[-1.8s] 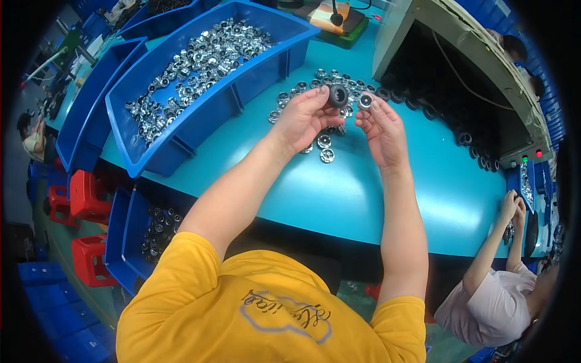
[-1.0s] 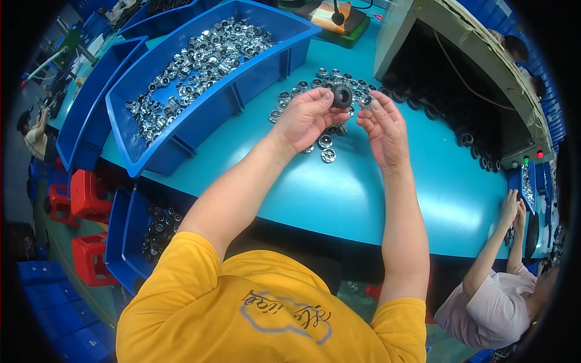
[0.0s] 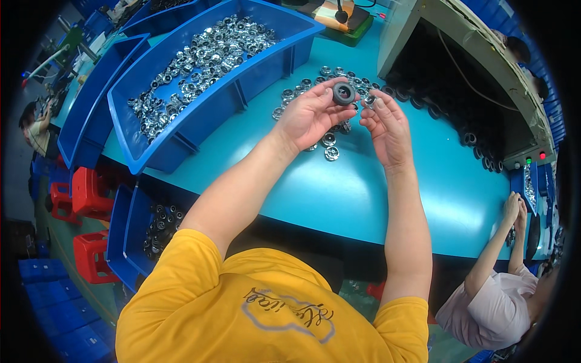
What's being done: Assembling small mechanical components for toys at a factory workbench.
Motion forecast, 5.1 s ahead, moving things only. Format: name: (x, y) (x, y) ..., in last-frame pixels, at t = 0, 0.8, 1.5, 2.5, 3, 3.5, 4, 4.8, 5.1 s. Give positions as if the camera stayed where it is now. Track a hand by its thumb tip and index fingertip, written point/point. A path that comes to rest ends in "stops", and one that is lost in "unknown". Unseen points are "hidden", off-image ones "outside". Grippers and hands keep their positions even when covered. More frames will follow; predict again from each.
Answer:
black rubber toy tire: (343, 93) (345, 96) (347, 97) (342, 98) (342, 99) (353, 106) (351, 106) (337, 101) (346, 98)
chrome wheel hub: (369, 100) (368, 103) (368, 105) (370, 104) (370, 101) (358, 106) (355, 109) (337, 102) (345, 99)
left hand: (328, 88)/(343, 81) (332, 91)/(347, 83) (336, 92)/(349, 83) (353, 112)/(344, 78) (347, 97)/(346, 84) (344, 93)/(361, 100) (350, 100)/(361, 98) (343, 97)/(348, 93) (349, 100)/(355, 94)
right hand: (378, 100)/(370, 93) (369, 107)/(368, 95) (365, 110)/(370, 95) (367, 108)/(370, 94) (364, 111)/(371, 94) (350, 119)/(362, 104) (345, 121)/(356, 99) (339, 119)/(345, 108) (352, 109)/(351, 105)

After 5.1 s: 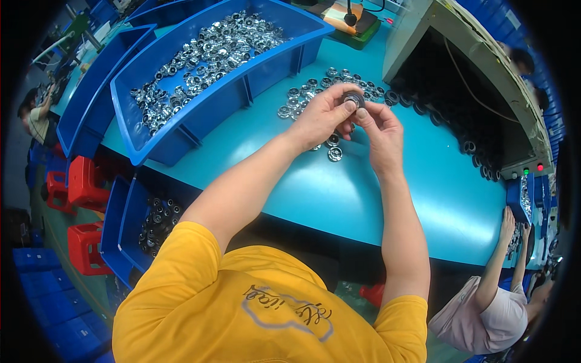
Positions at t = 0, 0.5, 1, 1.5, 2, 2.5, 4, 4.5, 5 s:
black rubber toy tire: (353, 101) (351, 103) (351, 101) (345, 104) (358, 108) (358, 106) (379, 77) hidden hidden
chrome wheel hub: (352, 102) (350, 104) (350, 102) (344, 105) (359, 108) (358, 106) (382, 77) hidden hidden
left hand: (356, 103)/(362, 97) (354, 104)/(361, 97) (354, 106)/(361, 98) (350, 104)/(357, 95) (356, 124)/(364, 95) (356, 124)/(366, 99) (335, 119)/(341, 105) (327, 92)/(343, 83) (332, 100)/(346, 85)
right hand: (358, 112)/(358, 107) (356, 115)/(357, 108) (357, 111)/(354, 105) (357, 110)/(355, 103) (362, 109)/(360, 104) (370, 108)/(361, 107) (379, 94)/(383, 84) (378, 108)/(378, 94) (382, 112)/(385, 97)

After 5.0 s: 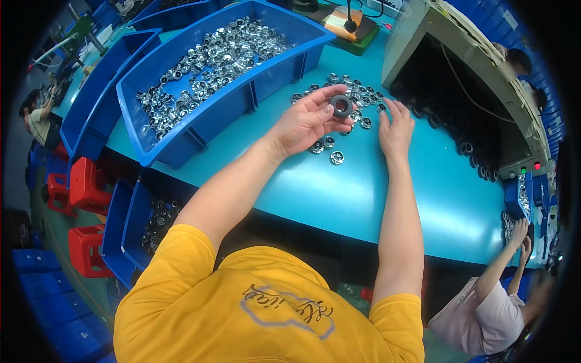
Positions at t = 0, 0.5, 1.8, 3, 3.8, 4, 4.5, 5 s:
black rubber toy tire: (340, 106) (345, 112) (328, 104) (329, 104) (326, 102) (326, 102) (327, 104) (329, 106)
chrome wheel hub: hidden (391, 112) (380, 103) (344, 109) (349, 109) (348, 108) (346, 110) (342, 110)
left hand: (334, 106)/(347, 91) (340, 117)/(350, 98) (314, 90)/(331, 107) (313, 89)/(336, 100) (308, 87)/(335, 95) (308, 86)/(335, 98) (312, 87)/(336, 97) (316, 91)/(336, 96)
right hand: (380, 115)/(383, 101) (383, 115)/(389, 107) (373, 107)/(381, 98) (341, 118)/(351, 106) (349, 114)/(352, 102) (349, 113)/(353, 101) (346, 115)/(351, 104) (339, 122)/(348, 109)

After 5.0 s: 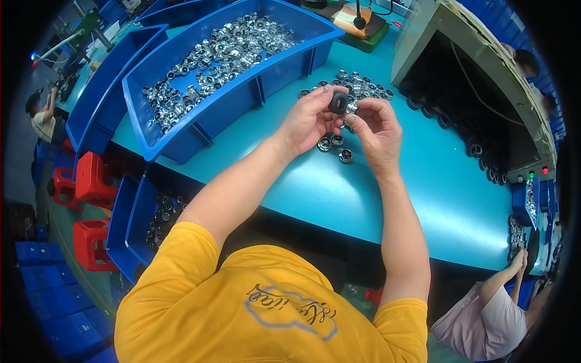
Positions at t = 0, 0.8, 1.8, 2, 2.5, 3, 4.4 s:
chrome wheel hub: (351, 107) (356, 107) (360, 104) (364, 107) (358, 105) (356, 106) (350, 106)
left hand: (325, 86)/(346, 92) (329, 97)/(344, 86) (335, 100)/(345, 88) (330, 92)/(339, 87) (333, 91)/(342, 93) (330, 91)/(343, 98) (341, 100)/(349, 99)
right hand: (348, 119)/(358, 106) (350, 117)/(363, 106) (358, 112)/(365, 102) (372, 106)/(366, 99) (357, 111)/(360, 101) (355, 113)/(361, 103) (343, 120)/(355, 102)

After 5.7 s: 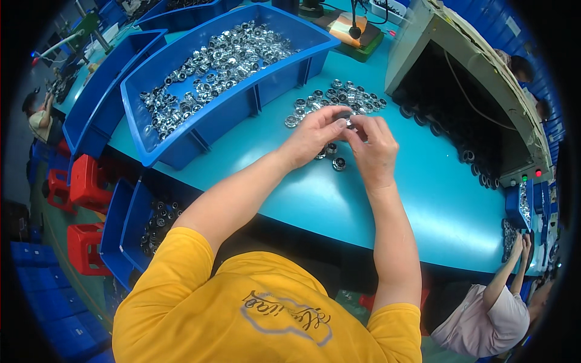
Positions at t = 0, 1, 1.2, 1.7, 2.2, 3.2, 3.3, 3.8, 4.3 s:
black rubber toy tire: (343, 117) (339, 118) (343, 117) (344, 125) (347, 132) (345, 134) (345, 137) (349, 122) (346, 124)
left hand: (346, 125)/(350, 112) (344, 119)/(350, 113) (346, 122)/(354, 106) (342, 138)/(351, 111) (345, 143)/(354, 121) (341, 141)/(352, 124) (342, 144)/(354, 126) (354, 130)/(360, 113) (344, 125)/(354, 117)
right hand: (345, 131)/(354, 120) (340, 131)/(342, 116) (344, 126)/(344, 115) (346, 124)/(344, 114) (349, 126)/(343, 122) (348, 128)/(345, 124) (350, 129)/(347, 126) (361, 118)/(353, 114) (353, 122)/(347, 119)

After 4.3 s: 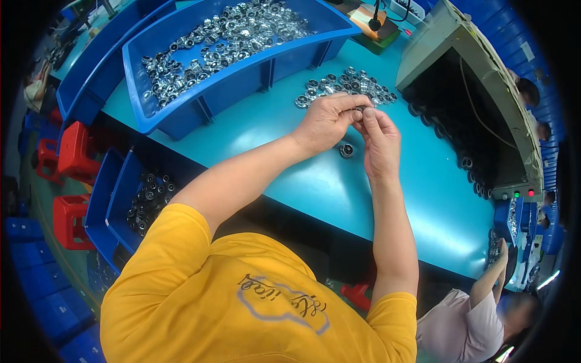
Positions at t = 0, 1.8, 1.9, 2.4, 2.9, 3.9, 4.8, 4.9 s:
left hand: (358, 113)/(370, 107) (362, 132)/(371, 107) (360, 132)/(369, 108) (358, 128)/(367, 106) (355, 132)/(368, 113) (355, 128)/(366, 109) (355, 104)/(360, 99) (355, 98)/(363, 98)

